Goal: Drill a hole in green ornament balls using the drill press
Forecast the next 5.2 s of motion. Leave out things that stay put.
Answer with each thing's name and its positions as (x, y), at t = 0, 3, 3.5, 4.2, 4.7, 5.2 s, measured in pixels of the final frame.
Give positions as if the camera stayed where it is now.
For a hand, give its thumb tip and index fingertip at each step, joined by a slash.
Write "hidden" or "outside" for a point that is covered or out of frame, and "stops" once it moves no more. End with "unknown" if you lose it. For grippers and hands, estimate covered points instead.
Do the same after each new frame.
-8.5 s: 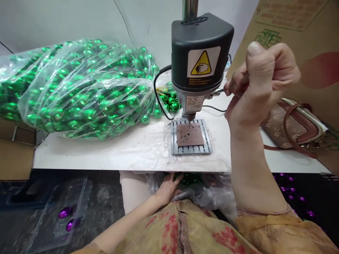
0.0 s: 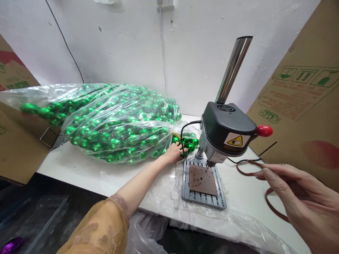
green ornament ball: hidden (181, 152) (193, 166) (204, 174) (205, 173) (208, 176)
left hand: (182, 156)/(187, 150) (182, 145)/(182, 147) (197, 171)/(192, 159) (206, 181)/(203, 164) (206, 180)/(205, 164) (212, 181)/(205, 167)

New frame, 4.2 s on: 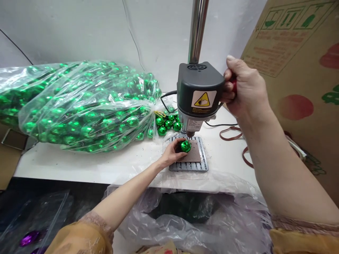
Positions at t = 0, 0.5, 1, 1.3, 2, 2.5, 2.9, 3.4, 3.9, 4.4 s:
drill press lever with red knob: (235, 86) (236, 85) (235, 87) (237, 91) (239, 127) (235, 136) (234, 139) (239, 100) stops
green ornament ball: (185, 147) (187, 146) (189, 148) (188, 147) (188, 147) (188, 148) (188, 148) (188, 159) (181, 207) hidden
left hand: (189, 153)/(186, 139) (188, 152)/(188, 138) (193, 152)/(188, 141) (193, 151)/(187, 141) (192, 152)/(187, 141) (192, 152)/(187, 142) (192, 152)/(186, 141) (194, 165)/(188, 155) (179, 173)/(186, 170) (171, 130)/(169, 126)
right hand: (228, 56)/(228, 74) (228, 56)/(229, 74) (227, 52)/(230, 75) (228, 55)/(235, 82) (237, 109)/(235, 137) (227, 128)/(236, 145) (222, 129)/(233, 147) (230, 78)/(236, 103) (231, 77)/(237, 104) (232, 75)/(237, 104)

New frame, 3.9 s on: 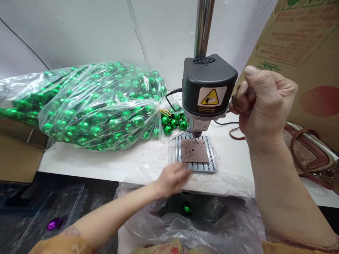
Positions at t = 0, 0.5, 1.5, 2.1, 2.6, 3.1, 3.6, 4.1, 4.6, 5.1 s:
drill press lever with red knob: (254, 96) (255, 95) (259, 95) (260, 96) (254, 127) (251, 134) (249, 139) (260, 106) stops
green ornament ball: (167, 130) (171, 127) (195, 146) (195, 147) (195, 147) (195, 147) (195, 147) (193, 148) (189, 202) hidden
left hand: (186, 174)/(192, 170) (177, 129)/(175, 124) (199, 152)/(193, 139) (199, 151)/(193, 140) (199, 152)/(193, 141) (199, 151)/(193, 141) (198, 152)/(193, 141) (198, 151)/(189, 144) (185, 158)/(186, 156) (184, 125)/(181, 120)
right hand: (245, 69)/(252, 101) (247, 67)/(252, 100) (256, 55)/(255, 98) (252, 63)/(254, 102) (250, 107)/(251, 135) (241, 123)/(249, 144) (233, 133)/(246, 149) (246, 83)/(253, 114) (250, 80)/(254, 112) (248, 80)/(256, 112)

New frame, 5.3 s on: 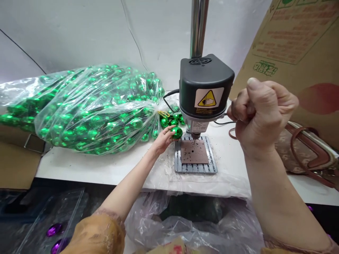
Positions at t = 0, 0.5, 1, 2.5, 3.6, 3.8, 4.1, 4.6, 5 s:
drill press lever with red knob: (256, 107) (258, 106) (260, 106) (252, 134) (258, 110) (255, 93) stops
green ornament ball: (177, 133) (184, 147) (190, 148) (195, 148) (195, 148) (193, 150) (191, 170) (192, 182) (193, 187)
left hand: (176, 131)/(176, 126) (188, 151)/(183, 139) (194, 153)/(192, 141) (200, 154)/(192, 142) (200, 153)/(192, 142) (199, 155)/(190, 145) (198, 178)/(189, 162) (198, 194)/(188, 177) (200, 200)/(190, 181)
right hand: (246, 81)/(253, 113) (251, 77)/(254, 113) (256, 77)/(254, 113) (241, 122)/(250, 143) (240, 90)/(251, 118) (237, 66)/(252, 93) (239, 60)/(251, 94) (236, 66)/(251, 94) (236, 61)/(253, 94)

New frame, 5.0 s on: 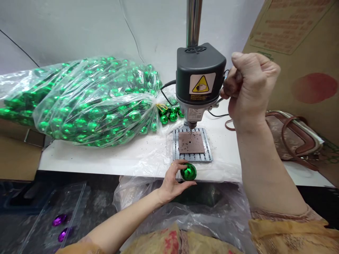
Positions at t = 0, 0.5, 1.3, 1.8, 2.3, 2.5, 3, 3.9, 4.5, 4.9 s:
drill press lever with red knob: (242, 78) (242, 79) (243, 80) (243, 78) (245, 78) (245, 77) (245, 78) (239, 116) (237, 124) (245, 103)
green ornament ball: (189, 172) (190, 187) hidden hidden hidden hidden hidden hidden hidden hidden
green ornament ball: (164, 119) (164, 119) (163, 117) (172, 123) (187, 134) (189, 136) stops
left hand: (195, 184)/(186, 168) (195, 201)/(198, 189) (165, 127)/(170, 125) (172, 120)/(173, 117) (190, 138)/(185, 129) (193, 142)/(187, 131) stops
right hand: (227, 48)/(242, 80) (229, 56)/(241, 80) (232, 56)/(238, 82) (231, 52)/(237, 82) (236, 42)/(238, 81) (241, 38)/(238, 81) (243, 38)/(238, 80) (233, 102)/(240, 125) (226, 119)/(237, 133) (232, 87)/(239, 112)

